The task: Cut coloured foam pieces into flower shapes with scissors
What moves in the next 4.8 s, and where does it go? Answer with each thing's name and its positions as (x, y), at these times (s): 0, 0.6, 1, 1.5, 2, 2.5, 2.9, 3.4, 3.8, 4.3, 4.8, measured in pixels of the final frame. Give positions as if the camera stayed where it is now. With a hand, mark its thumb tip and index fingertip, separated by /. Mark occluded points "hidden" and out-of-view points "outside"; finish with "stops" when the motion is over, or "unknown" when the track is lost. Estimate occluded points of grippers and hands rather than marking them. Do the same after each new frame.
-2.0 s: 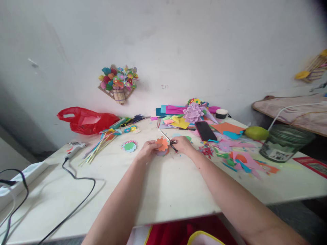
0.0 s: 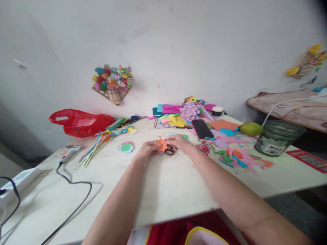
black-handled scissors: (169, 150) (169, 150) (169, 150) (169, 150) (169, 150) (165, 148) (166, 141) (169, 138) (168, 138) (168, 141) (163, 142)
orange foam flower: (161, 145) (162, 146) (163, 143) (175, 133) (178, 135) (181, 138) stops
green foam flower: hidden hidden (160, 149) (161, 147) (159, 142) (151, 136) (155, 138) (162, 145) (162, 145) (156, 139) (153, 139)
left hand: (162, 146)/(162, 146) (163, 146)/(162, 147) (162, 146)/(163, 145) (162, 144)/(158, 146) (158, 141)/(157, 142) (150, 135)/(148, 138) (155, 137)/(152, 141) (161, 143)/(158, 147) (164, 146)/(162, 146) (159, 141)/(158, 140) (156, 139)/(155, 139)
right hand: (166, 142)/(164, 143) (167, 143)/(164, 142) (165, 141)/(166, 143) (179, 131)/(178, 133) (174, 136)/(175, 135) (168, 151)/(166, 146) (170, 145)/(167, 139) (165, 139)/(167, 136) (167, 142)/(167, 136) (163, 142)/(166, 140) (162, 143)/(164, 146)

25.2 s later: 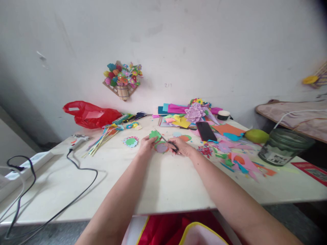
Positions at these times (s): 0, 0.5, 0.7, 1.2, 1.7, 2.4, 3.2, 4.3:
left hand: (158, 137)/(156, 136) (158, 137)/(156, 136) (160, 138)/(159, 136) (160, 140)/(160, 137) (161, 140)/(161, 138) (160, 140)/(160, 137) (160, 139)/(160, 138) (162, 140)/(157, 143)

